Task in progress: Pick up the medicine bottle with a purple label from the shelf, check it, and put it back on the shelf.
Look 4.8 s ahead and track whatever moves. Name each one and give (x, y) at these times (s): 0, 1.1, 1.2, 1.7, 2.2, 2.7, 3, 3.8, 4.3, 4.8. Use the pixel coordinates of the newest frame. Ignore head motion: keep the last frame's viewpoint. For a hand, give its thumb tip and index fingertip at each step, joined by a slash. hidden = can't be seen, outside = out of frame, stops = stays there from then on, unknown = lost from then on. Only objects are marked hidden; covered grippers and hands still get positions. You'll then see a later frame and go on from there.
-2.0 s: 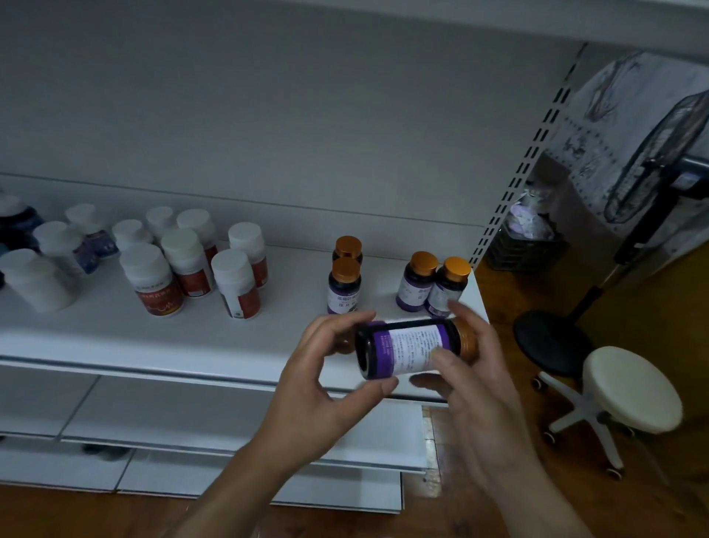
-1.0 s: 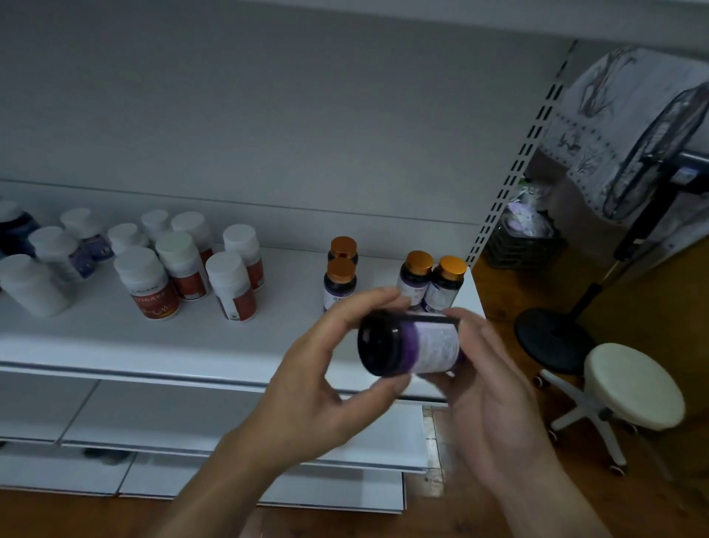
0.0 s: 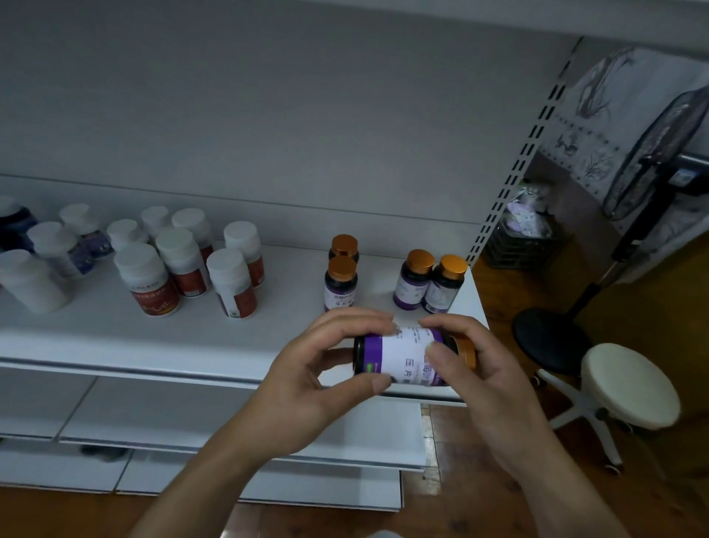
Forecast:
purple-label bottle with orange cap: (412, 356) (408, 350) (408, 346) (409, 349) (410, 343) (410, 336) (400, 333) (342, 342) (299, 306) (309, 275)
purple-label bottle with orange cap: (413, 280) (413, 280) (413, 280) (413, 280) (413, 280) (413, 280) (413, 280) (410, 281) (395, 291) (380, 341)
left hand: (386, 374)/(392, 324) (387, 367)/(387, 309) (391, 359)/(390, 314) (384, 354)/(385, 319) (391, 365)/(385, 308) (391, 358)/(389, 309) (395, 356)/(387, 314) (362, 359)/(345, 318) (316, 320)/(300, 291) (327, 296)/(309, 259)
right hand: (419, 344)/(420, 321) (429, 348)/(430, 319) (415, 353)/(427, 314) (418, 369)/(423, 318) (429, 351)/(423, 319) (420, 347)/(429, 303) (403, 345)/(422, 301) (405, 266)/(422, 241) (391, 287)/(406, 261) (375, 338)/(392, 298)

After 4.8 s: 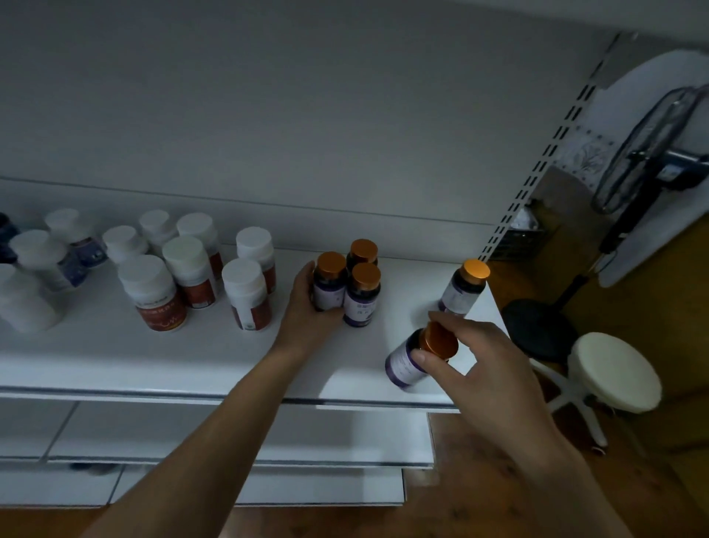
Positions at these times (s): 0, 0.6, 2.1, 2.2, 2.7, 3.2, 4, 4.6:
purple-label bottle with orange cap: (420, 356) (443, 376) (616, 418) (610, 417) (500, 401) (463, 410) (450, 388) (444, 385)
left hand: (349, 304)/(327, 265) (456, 401)/(433, 344) (615, 455)/(629, 365) (609, 454)/(619, 367) (477, 434)/(453, 364) (448, 441)/(427, 360) (433, 401)/(414, 353) (421, 406)/(408, 345)
right hand: (415, 353)/(426, 309) (433, 412)/(435, 316) (562, 383)/(505, 372) (562, 382)/(504, 372) (510, 422)/(495, 356) (456, 412)/(453, 376) (449, 407)/(448, 359) (448, 400)/(446, 344)

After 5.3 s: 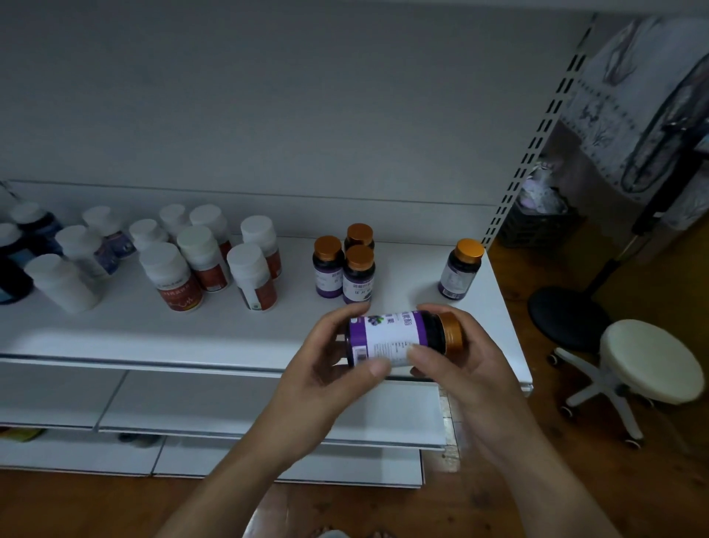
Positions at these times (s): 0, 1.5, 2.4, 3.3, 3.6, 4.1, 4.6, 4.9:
purple-label bottle with orange cap: (402, 338) (377, 324) (334, 292) stops
purple-label bottle with orange cap: (460, 270) (461, 269) (433, 321) (384, 338) (378, 342) (407, 349) (377, 331) (381, 340)
left hand: (388, 360)/(377, 314) (393, 344)/(375, 308) (351, 313)/(331, 282) (396, 376)/(386, 315) (374, 370)/(353, 300) (417, 384)/(404, 300) (365, 361)/(358, 310) (369, 369)/(363, 308)
right hand: (400, 350)/(415, 309) (446, 274)/(482, 249) (415, 334)/(432, 305) (356, 377)/(382, 298) (407, 332)/(395, 307) (411, 327)/(372, 326) (391, 340)/(399, 296) (412, 331)/(400, 312)

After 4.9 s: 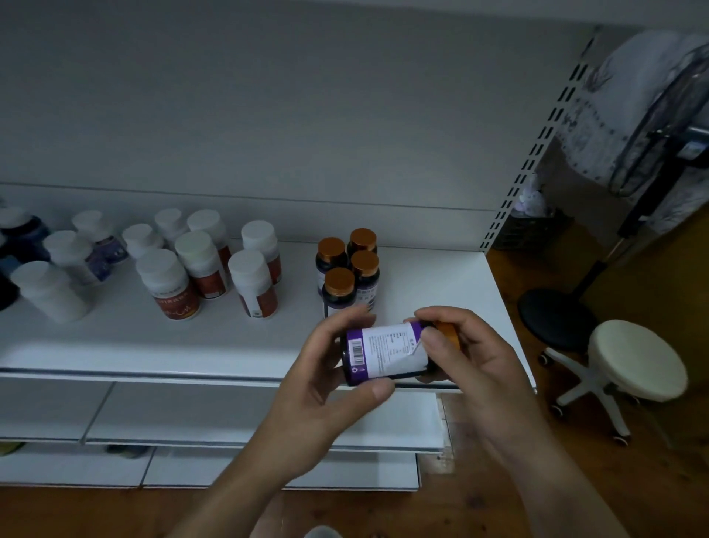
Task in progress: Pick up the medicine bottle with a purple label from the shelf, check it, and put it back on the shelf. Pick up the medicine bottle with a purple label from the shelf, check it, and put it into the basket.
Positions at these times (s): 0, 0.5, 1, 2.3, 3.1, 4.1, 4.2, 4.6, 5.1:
purple-label bottle with orange cap: (397, 351) (401, 353) (403, 346) (462, 373) (501, 472) hidden hidden hidden outside
left hand: (387, 382)/(377, 318) (392, 383)/(382, 325) (391, 359)/(381, 323) (419, 351)/(443, 355) (470, 475)/(469, 436) unknown
right hand: (429, 342)/(416, 322) (444, 330)/(424, 311) (444, 336)/(427, 301) (470, 382)/(478, 332) (550, 471)/(542, 413) unknown

